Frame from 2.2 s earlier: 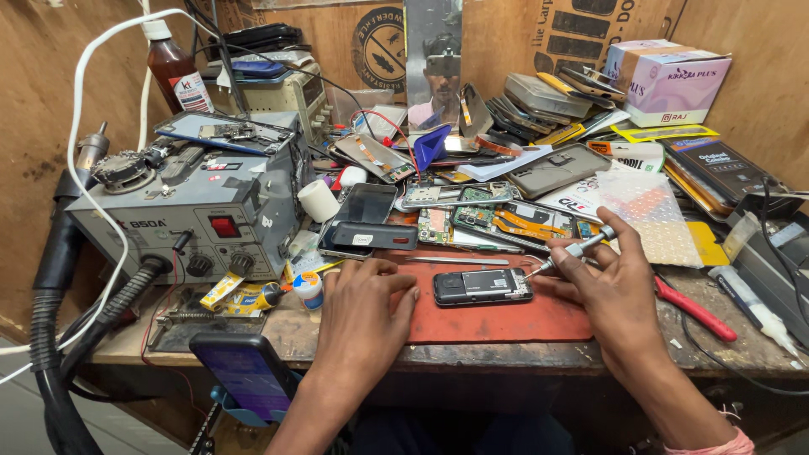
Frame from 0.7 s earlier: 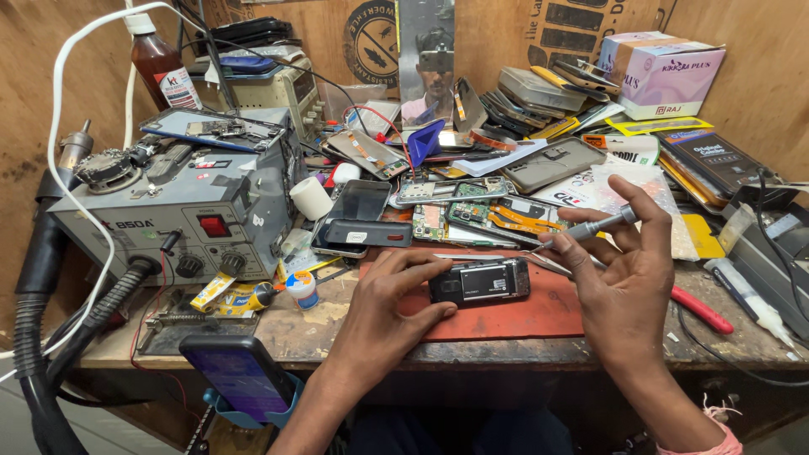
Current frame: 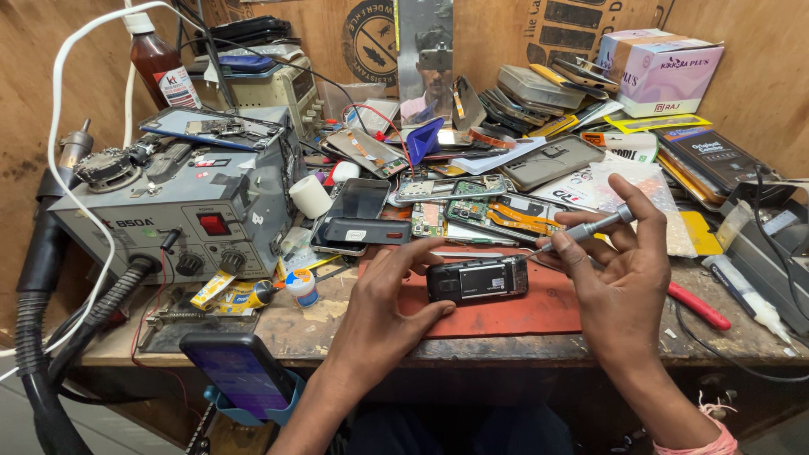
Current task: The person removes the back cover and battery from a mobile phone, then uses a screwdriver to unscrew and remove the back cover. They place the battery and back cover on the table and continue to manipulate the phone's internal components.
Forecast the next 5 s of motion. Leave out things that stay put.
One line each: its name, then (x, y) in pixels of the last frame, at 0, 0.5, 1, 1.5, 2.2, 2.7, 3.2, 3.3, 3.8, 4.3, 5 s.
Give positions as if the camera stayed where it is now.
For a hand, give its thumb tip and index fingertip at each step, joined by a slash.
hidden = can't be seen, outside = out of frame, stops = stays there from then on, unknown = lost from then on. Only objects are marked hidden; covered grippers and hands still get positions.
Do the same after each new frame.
small black phone with open back: (478, 279) (476, 278) (466, 278) (443, 254) (466, 287) stops
gray precision screwdriver: (582, 231) (558, 241) (555, 243) (559, 242) (554, 243) (542, 250) (525, 243) stops
left hand: (451, 310)/(439, 238) (445, 309)/(424, 221) (442, 307)/(436, 251) (456, 231)/(465, 201) (475, 308)/(480, 273) (473, 311)/(477, 285) (474, 311)/(469, 285) stops
right hand: (561, 239)/(612, 179) (547, 245)/(578, 193) (543, 248)/(571, 193) (551, 246)/(577, 196) (537, 254)/(561, 194) (516, 262)/(542, 194) (503, 268)/(532, 185) (504, 265)/(520, 197) (507, 269)/(516, 192) (510, 260)/(521, 192) (506, 259)/(519, 194)

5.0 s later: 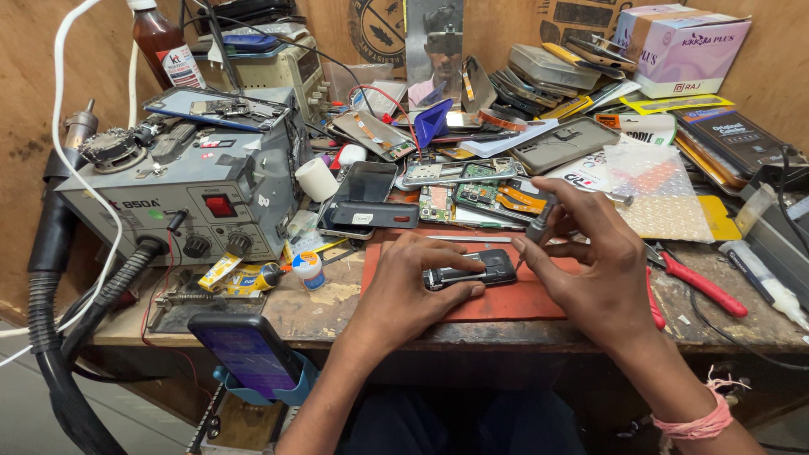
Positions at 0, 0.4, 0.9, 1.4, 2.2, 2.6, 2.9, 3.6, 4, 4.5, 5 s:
left hand: (480, 294)/(477, 268) (481, 293)/(478, 267) (481, 293)/(478, 267) (482, 294)/(479, 269) (483, 294)/(480, 270) (481, 294)/(479, 269) (482, 293)/(479, 270) (482, 293)/(479, 269) (483, 294)/(480, 269) (482, 295)/(479, 270) (462, 264)/(447, 197)
right hand: (518, 242)/(534, 176) (523, 239)/(542, 172) (528, 247)/(543, 172) (536, 248)/(547, 171) (525, 248)/(547, 171) (511, 255)/(544, 174) (529, 238)/(549, 173) (529, 247)/(543, 175) (526, 248)/(544, 176) (535, 248)/(545, 173) (538, 248)/(547, 176)

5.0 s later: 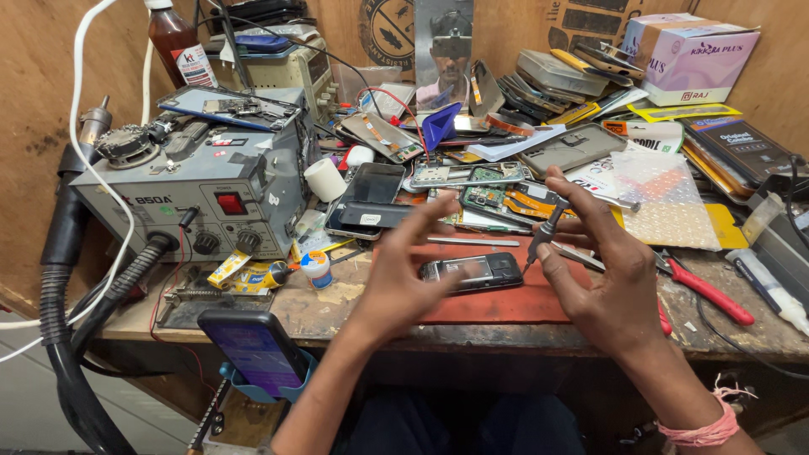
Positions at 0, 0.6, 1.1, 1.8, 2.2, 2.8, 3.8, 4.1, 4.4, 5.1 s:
left hand: (468, 265)/(454, 198) (442, 304)/(428, 247) (451, 295)/(442, 256) (406, 255)/(400, 253) (418, 247)/(423, 235) (478, 287)/(478, 263) stops
right hand: (545, 250)/(556, 177) (544, 256)/(557, 178) (547, 249)/(560, 178) (539, 243)/(558, 179) (541, 245)/(558, 177) (547, 241)/(562, 174) (536, 237)/(562, 173) (558, 222)/(570, 171) (549, 244)/(560, 171) (558, 246)/(562, 174)

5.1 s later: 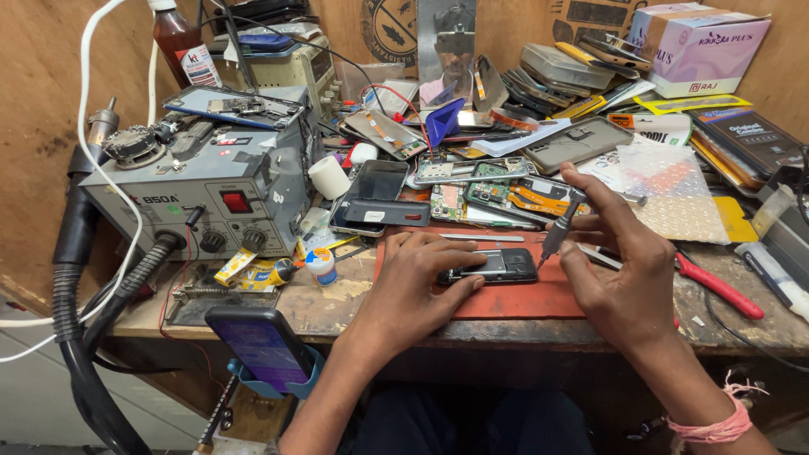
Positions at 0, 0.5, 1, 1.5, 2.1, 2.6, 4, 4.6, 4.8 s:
gray precision screwdriver: (560, 227) (560, 227) (574, 216) (539, 229) (572, 216) (588, 208) (557, 217) stops
left hand: (481, 282)/(482, 258) (480, 282)/(482, 257) (479, 282)/(481, 259) (484, 279)/(479, 256) (426, 249)/(421, 245) (470, 269)/(454, 237) (487, 298)/(472, 263) (478, 286)/(478, 254) (479, 287)/(477, 255)
right hand: (564, 241)/(568, 168) (565, 240)/(570, 165) (556, 228)/(596, 165) (529, 239)/(552, 179) (563, 218)/(597, 175) (583, 209)/(616, 159) (550, 227)/(567, 159) (536, 224)/(550, 162) (545, 219)/(554, 162)

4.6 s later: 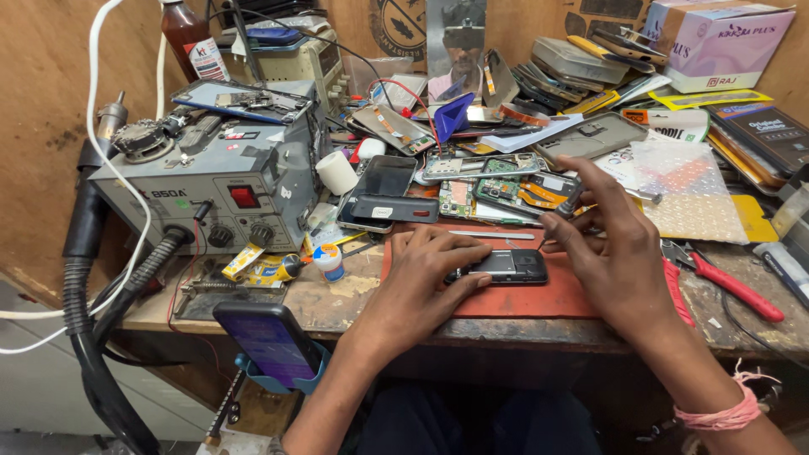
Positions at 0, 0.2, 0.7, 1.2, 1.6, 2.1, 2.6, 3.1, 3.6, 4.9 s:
right hand: (547, 222)/(563, 158) (557, 217)/(566, 158) (542, 225)/(553, 158) (550, 216)/(564, 158) (567, 210)/(577, 154) (551, 222)/(569, 155) (553, 224)/(575, 153) (549, 229)/(573, 157) (548, 223)/(573, 152) (548, 226)/(579, 155)

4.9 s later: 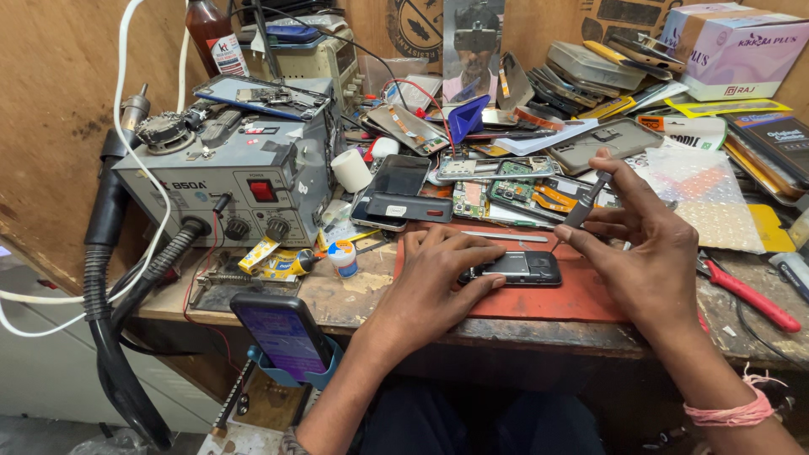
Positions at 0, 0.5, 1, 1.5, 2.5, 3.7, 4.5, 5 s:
right hand: (563, 228)/(596, 158) (583, 218)/(601, 163) (577, 226)/(590, 160) (571, 233)/(589, 163) (574, 229)/(590, 160) (577, 230)/(590, 159) (571, 232)/(590, 160) (560, 236)/(591, 160)

